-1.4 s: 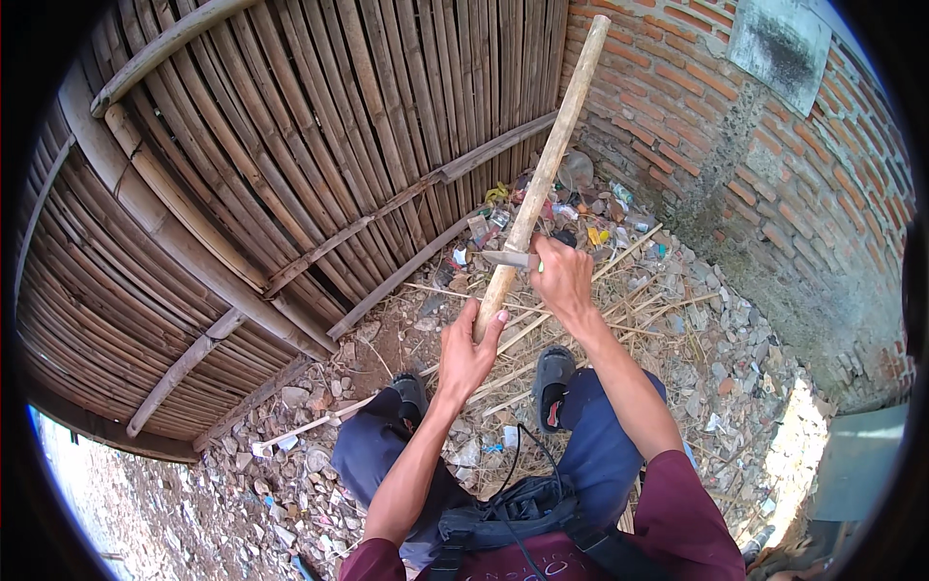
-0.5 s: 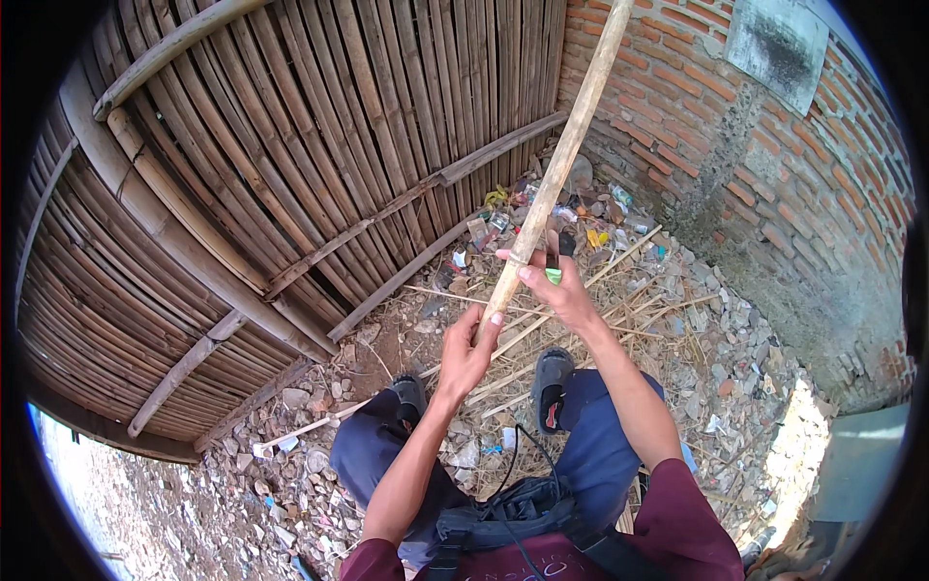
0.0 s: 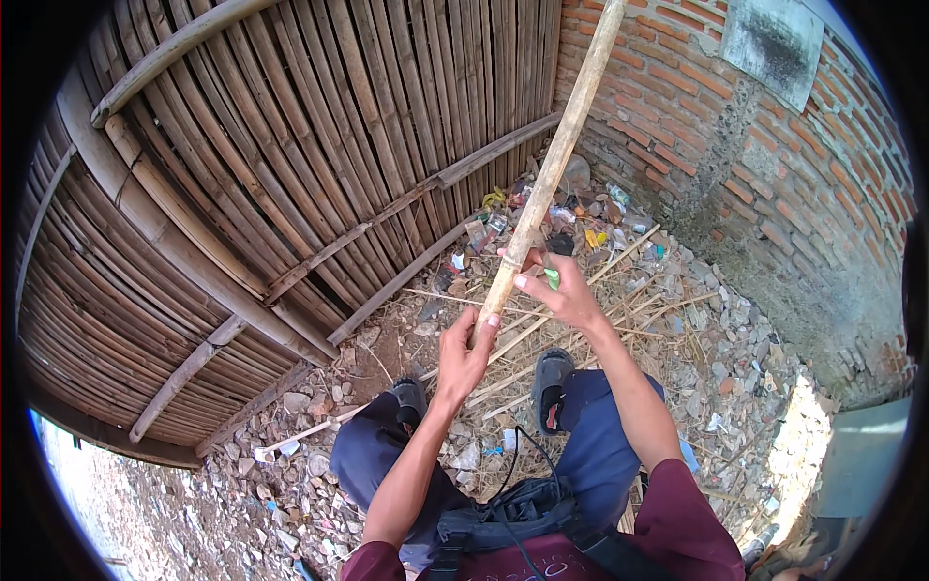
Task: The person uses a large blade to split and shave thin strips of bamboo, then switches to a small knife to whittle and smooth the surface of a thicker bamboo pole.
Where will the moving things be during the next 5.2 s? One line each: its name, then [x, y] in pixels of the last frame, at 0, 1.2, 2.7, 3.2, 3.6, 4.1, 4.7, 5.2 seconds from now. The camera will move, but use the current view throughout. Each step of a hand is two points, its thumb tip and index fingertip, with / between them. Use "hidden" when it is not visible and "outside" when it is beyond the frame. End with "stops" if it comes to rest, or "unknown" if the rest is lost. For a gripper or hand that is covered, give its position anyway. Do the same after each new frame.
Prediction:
long split bamboo slat: [523, 240] [505, 261] stops
small green-handled knife: [536, 270] [525, 277] [539, 253] [513, 274] [517, 275] [518, 269] [510, 273] [514, 266]
right hand: [521, 279]/[509, 264] [525, 282]/[530, 279] [543, 247]/[542, 249] [518, 277]/[512, 269] [523, 280]/[521, 272] [524, 270]/[524, 265] [516, 276]/[516, 270] [519, 264]/[522, 263]

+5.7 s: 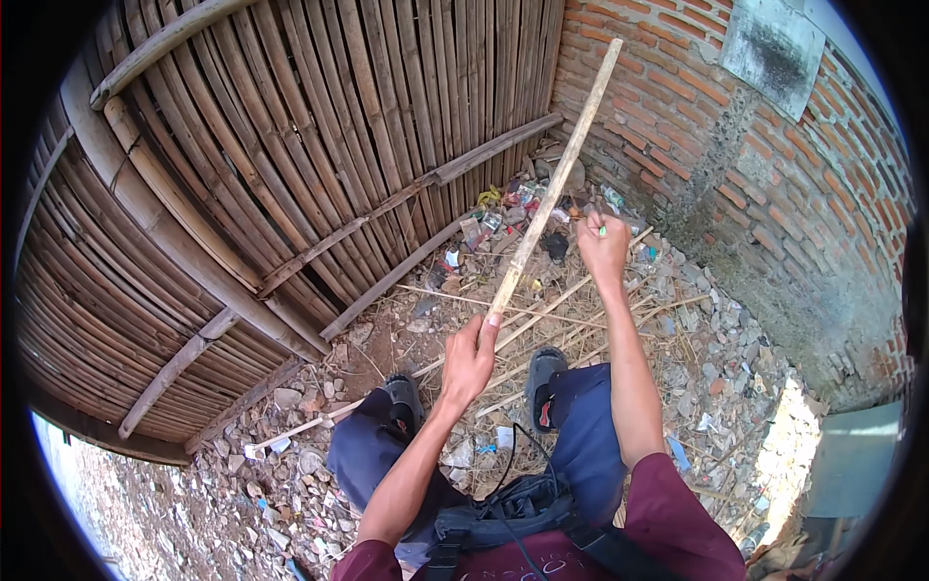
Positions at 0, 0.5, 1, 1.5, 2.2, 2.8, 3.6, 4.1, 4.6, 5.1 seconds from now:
long split bamboo slat: [517, 266] [511, 259] [515, 262] [513, 262] [521, 266] [520, 262] [540, 269] [579, 292] [485, 287] [461, 245]
small green-handled knife: [594, 227] [529, 267] [537, 269] [544, 241] [556, 244] [552, 236] [627, 118] [773, 145] [736, 323] [649, 470]
left hand: [493, 317]/[485, 339] [488, 314]/[479, 337] [494, 316]/[482, 336] [496, 316]/[484, 338] [498, 318]/[488, 340] [500, 314]/[489, 336] [512, 325]/[501, 343] [530, 342]/[516, 358] [493, 319]/[485, 326] [474, 263]/[475, 283]
right hand: [584, 224]/[583, 230] [526, 270]/[520, 263] [531, 273]/[526, 265] [541, 248]/[538, 231] [557, 245]/[551, 236] [556, 234]/[557, 230] [641, 128]/[640, 126] [744, 151]/[748, 155] [630, 428]/[642, 429] [629, 474]/[639, 480]

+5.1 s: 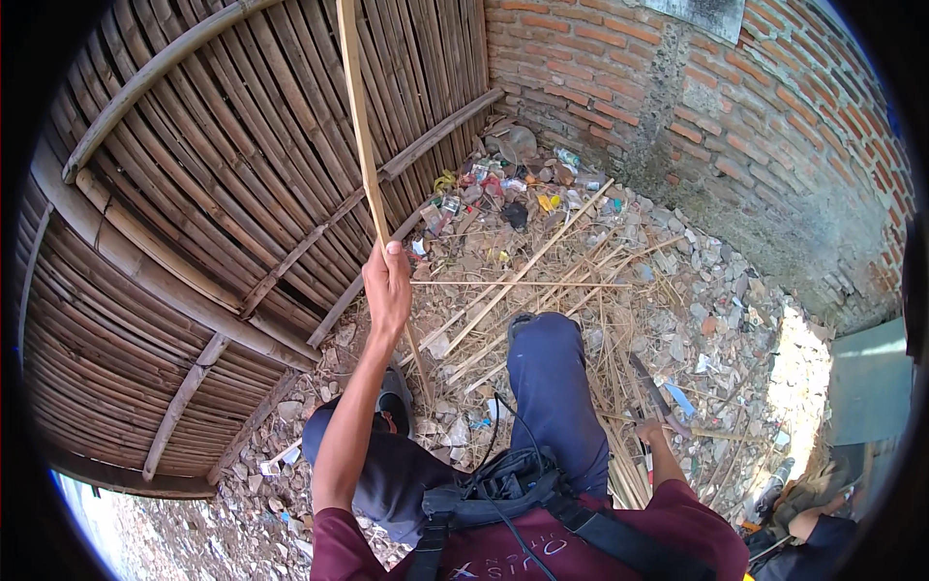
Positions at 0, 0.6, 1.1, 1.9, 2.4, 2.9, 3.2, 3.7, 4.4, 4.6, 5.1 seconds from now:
long split bamboo slat: [380, 225] [280, 88] [329, 264] [368, 299] [403, 301] [408, 305] [391, 305] [325, 355] [314, 368] [304, 369] [310, 391]
small green-handled knife: [636, 418] [610, 395] [594, 379] [583, 372] [583, 372] [583, 372] [583, 372] hidden hidden hidden hidden
machete with brown handle: [655, 394] [655, 394] [655, 394] [648, 385] [648, 386] [650, 390] [644, 391] [654, 386] [660, 240] [503, 243] [372, 337]
left hand: [392, 238]/[403, 257] [308, 85]/[303, 127] [334, 272]/[330, 306] [368, 307]/[359, 337] [418, 306]/[400, 330] [421, 316]/[399, 335] [407, 313]/[379, 327] [370, 327]/[343, 330] [367, 349]/[366, 345] [363, 349]/[363, 347] [367, 368]/[368, 360]
right hand: [631, 428]/[643, 432] [609, 409]/[612, 403] [589, 389]/[590, 384] [649, 404]/[661, 405] [654, 409]/[666, 408] [662, 427]/[672, 420] [653, 424]/[659, 423] [667, 413]/[671, 415] [683, 294]/[679, 291] [572, 284]/[568, 284] [441, 373]/[449, 363]

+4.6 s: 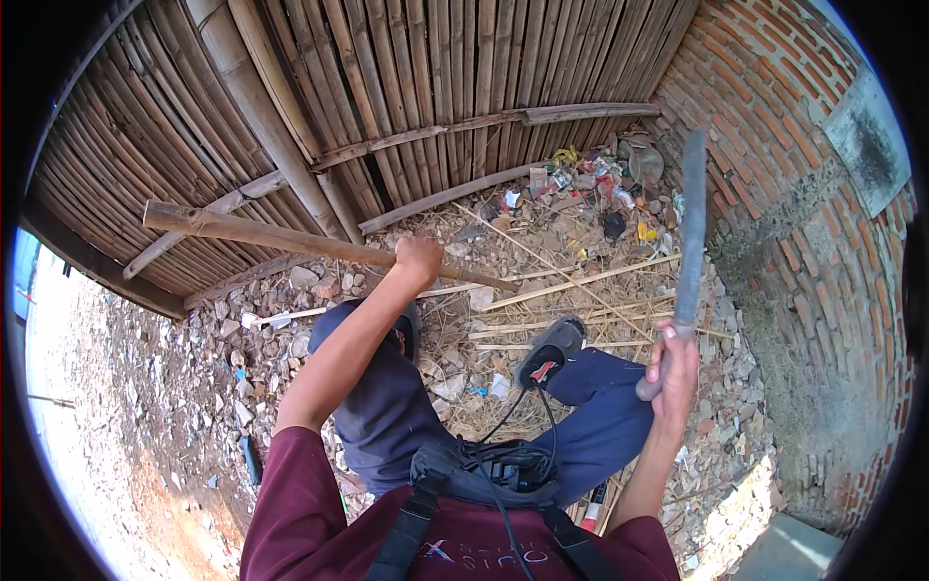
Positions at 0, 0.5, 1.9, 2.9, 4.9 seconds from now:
long split bamboo slat: [356, 253] [350, 277] [362, 280] [367, 260] [360, 245]
machete with brown handle: [690, 273] [466, 270] [481, 273] [493, 287] [484, 278]
left hand: [427, 266]/[428, 264] [420, 286]/[424, 279] [440, 282]/[441, 279] [450, 273]/[442, 269] [446, 275]/[434, 272]
right hand: [667, 329]/[661, 325] [487, 330]/[497, 324] [501, 327]/[514, 330] [493, 322]/[506, 328] [475, 309]/[484, 317]

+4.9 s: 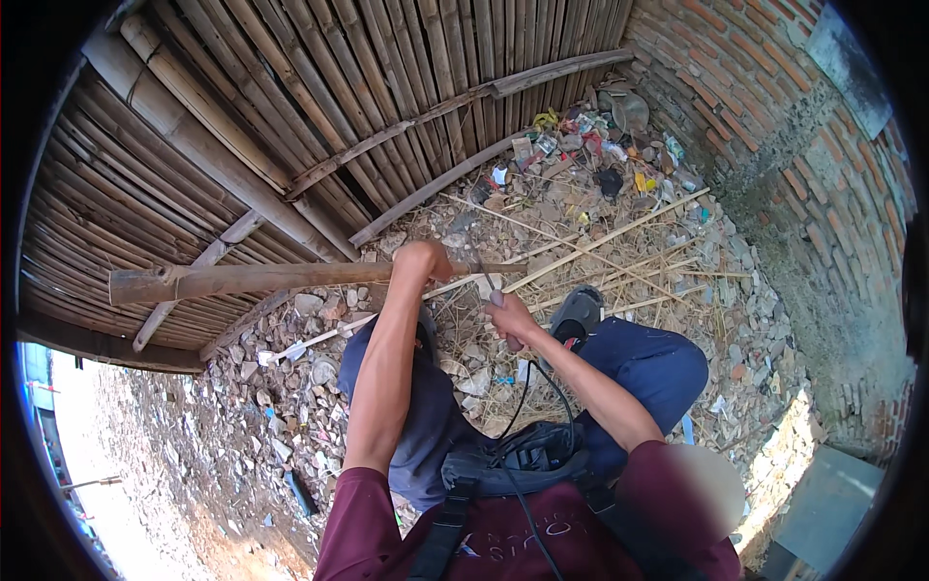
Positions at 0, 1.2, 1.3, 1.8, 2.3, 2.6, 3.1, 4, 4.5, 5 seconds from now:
machete with brown handle: [483, 276] [451, 261] [469, 260] [473, 262] [460, 258] [461, 257] [457, 260] [457, 267] [468, 260] [464, 256]
left hand: [443, 282]/[431, 281] [434, 287]/[432, 282] [434, 290]/[433, 284] [433, 291]/[433, 289] [432, 294]/[430, 288] [430, 294]/[429, 289] [426, 292]/[430, 288] [433, 291]/[435, 288] [445, 292]/[438, 277] [443, 276]/[439, 268]

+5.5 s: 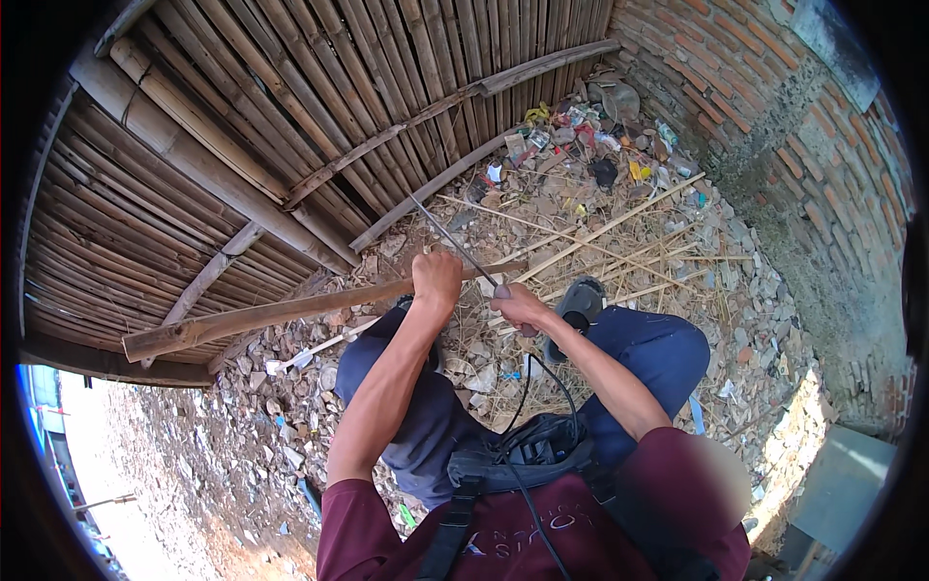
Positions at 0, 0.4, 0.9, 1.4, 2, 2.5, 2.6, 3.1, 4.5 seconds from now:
long split bamboo slat: [357, 296] [357, 292] [358, 288] [358, 233] [391, 170] [604, 81] [630, 83] [626, 109] [353, 215]
machete with brown handle: [462, 251] [473, 253] [504, 266] [494, 142] outside outside hidden [850, 156] [525, 143]
left hand: [445, 273]/[444, 273] [448, 269]/[447, 272] [447, 269]/[447, 273] [449, 247]/[446, 247] [512, 217]/[518, 205] [625, 292]/[613, 261] [616, 286]/[604, 271] [453, 196]/[479, 135] [234, 261]/[272, 266]
right hand: [490, 303]/[502, 310] [495, 304]/[507, 309] [512, 305]/[520, 311] [492, 239]/[492, 229] [329, 174]/[443, 161] outside outside [843, 100]/[820, 79] [564, 209]/[571, 196]

